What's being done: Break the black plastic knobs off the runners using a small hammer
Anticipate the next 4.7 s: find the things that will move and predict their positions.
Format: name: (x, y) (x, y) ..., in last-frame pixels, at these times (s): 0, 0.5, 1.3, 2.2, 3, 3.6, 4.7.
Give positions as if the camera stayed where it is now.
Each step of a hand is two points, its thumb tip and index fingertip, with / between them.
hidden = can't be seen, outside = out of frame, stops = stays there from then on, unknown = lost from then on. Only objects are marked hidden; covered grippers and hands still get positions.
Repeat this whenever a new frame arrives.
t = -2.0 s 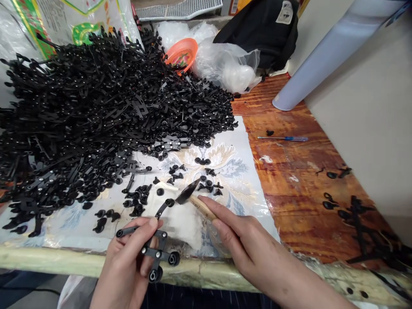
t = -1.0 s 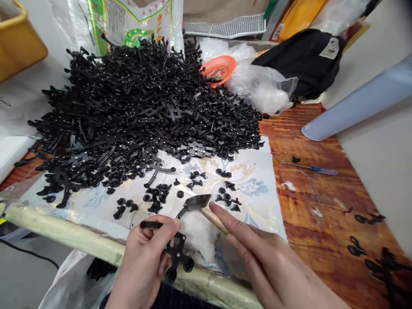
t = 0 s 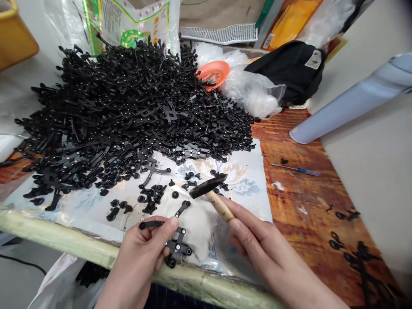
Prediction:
small wooden-handled hammer: (221, 208) (230, 202) (176, 194) (234, 212) (220, 230) (204, 228) hidden
black plastic cross-shaped runner: (176, 239) (167, 245) (156, 239) (171, 238) (173, 241) (170, 242) (141, 247)
round black plastic knob: (175, 195) (175, 195) hidden (178, 214) (179, 216) hidden (161, 211)
left hand: (179, 218)/(174, 228) (173, 219)/(170, 231) (161, 227)/(145, 253) (174, 230)/(155, 250) (173, 230)/(154, 247) (172, 230)/(153, 246) (144, 228)/(142, 253)
right hand: (230, 224)/(212, 199) (216, 218)/(208, 214) (180, 209)/(177, 214) (232, 224)/(233, 242) (238, 251)/(218, 210) (231, 254)/(205, 213) unknown

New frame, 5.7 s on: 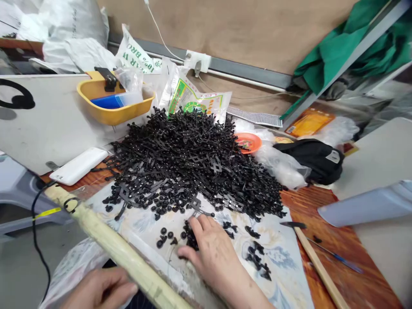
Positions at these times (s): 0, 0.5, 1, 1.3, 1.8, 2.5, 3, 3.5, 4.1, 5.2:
round black plastic knob: hidden hidden (239, 267) (239, 267) (239, 267) (237, 267) (230, 272) stops
left hand: (136, 275)/(124, 293) (187, 229)/(186, 230) (212, 250)/(222, 246) (211, 246)/(221, 243) (202, 239)/(213, 238) (202, 268)/(216, 262) (218, 264)/(229, 263) (182, 191)/(184, 182) (189, 186)/(189, 181) outside
right hand: (180, 251)/(188, 228) (197, 232)/(192, 227) (257, 269)/(248, 249) (258, 272)/(250, 268) (250, 259)/(244, 268) (250, 263)/(238, 263) (248, 263)/(238, 266) (241, 223)/(234, 226) (218, 161)/(220, 156) outside/(247, 298)

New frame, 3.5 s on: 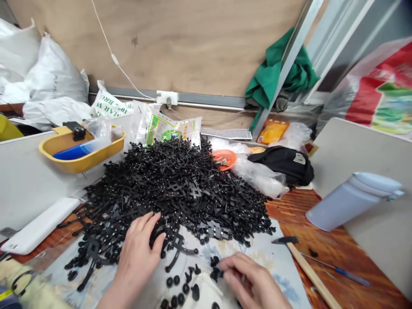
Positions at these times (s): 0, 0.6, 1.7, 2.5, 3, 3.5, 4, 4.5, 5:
small wooden-handled hammer: (310, 275) (310, 275) (310, 275) (315, 278) outside outside outside outside outside
left hand: (158, 232)/(161, 221) (164, 225)/(165, 219) outside outside outside outside outside outside outside
right hand: (224, 259)/(218, 264) (196, 188)/(197, 182) outside (310, 278)/(309, 271) outside outside outside outside outside

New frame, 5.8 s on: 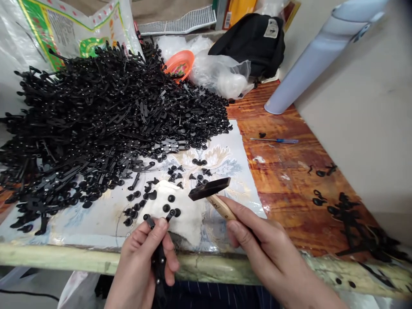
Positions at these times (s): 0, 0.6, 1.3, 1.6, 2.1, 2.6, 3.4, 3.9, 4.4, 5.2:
small wooden-handled hammer: (223, 209) (215, 214) (221, 227) (221, 203) (181, 198) (179, 198) (188, 196) (216, 221) (192, 218) (204, 209)
black plastic cross-shaped runner: (158, 259) (164, 260) (160, 260) (157, 260) (165, 254) (163, 255) (160, 260) (158, 261) (155, 264) (156, 236)
round black plastic knob: (176, 212) (176, 212) (176, 212) (176, 212) hidden hidden (176, 214) (176, 216) (176, 225) (176, 240)
left hand: (171, 217)/(168, 236) (176, 220)/(170, 238) (173, 218)/(169, 241) (171, 216)/(167, 243) (179, 218)/(171, 241) (176, 217)/(171, 237) (176, 220)/(169, 242) (171, 217)/(167, 244) (169, 219)/(165, 246) (164, 222)/(153, 247)
right hand: (232, 224)/(214, 198) (228, 229)/(207, 203) (225, 238)/(198, 202) (228, 222)/(206, 191) (188, 222)/(179, 212) (185, 218)/(179, 214) (193, 210)/(186, 209) (223, 231)/(196, 200) (217, 232)/(186, 204) (217, 224)/(199, 200)

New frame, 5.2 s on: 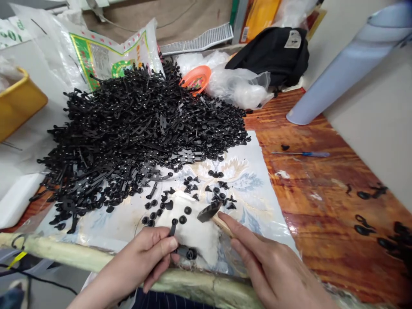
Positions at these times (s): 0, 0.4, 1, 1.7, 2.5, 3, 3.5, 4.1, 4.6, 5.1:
small wooden-handled hammer: (223, 225) (224, 223) (220, 230) (198, 227) (213, 239) (240, 220) (218, 217) (225, 223) (226, 223) (222, 214)
black plastic cross-shaped runner: (173, 248) (176, 244) (180, 242) (177, 244) (163, 222) (188, 235) (192, 267) (179, 235) stops
round black plastic knob: (191, 254) (194, 254) (196, 252) (189, 256) (185, 245) (217, 235) (220, 290) (206, 253) (209, 255) (207, 259)
left hand: (181, 234)/(170, 259) (185, 233)/(175, 259) (190, 233)/(177, 256) (187, 234)/(175, 257) (146, 204)/(157, 202) unknown
right hand: (236, 244)/(217, 215) (232, 243)/(216, 212) (243, 252)/(215, 216) (224, 246)/(197, 214) (185, 262)/(189, 234) (204, 247)/(218, 237) (190, 251)/(197, 248) (228, 235)/(221, 236) (231, 234)/(221, 234) (235, 234)/(209, 196)

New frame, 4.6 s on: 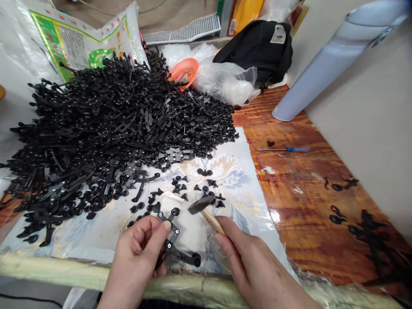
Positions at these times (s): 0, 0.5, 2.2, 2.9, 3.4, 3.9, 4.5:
small wooden-handled hammer: (214, 223) (208, 218) (199, 198) (173, 204) (199, 193) (195, 198) (204, 216)
black plastic cross-shaped runner: (170, 243) (169, 243) (161, 255) (141, 246) (156, 241) (159, 238) (159, 234)
round black plastic knob: (175, 212) (175, 212) (185, 252) (165, 244) (179, 238) (180, 235) (181, 234)
left hand: (173, 219)/(162, 242) (172, 218)/(162, 242) (164, 239)/(161, 256) (148, 235)/(143, 247) (162, 229)/(157, 241) (167, 229)/(159, 237) (165, 228)/(160, 239)
right hand: (219, 235)/(210, 235) (221, 237)/(195, 200) (182, 216)/(184, 214) (176, 213)/(181, 223) (192, 202)/(203, 217) (198, 208)/(193, 215) (216, 226)/(194, 209)

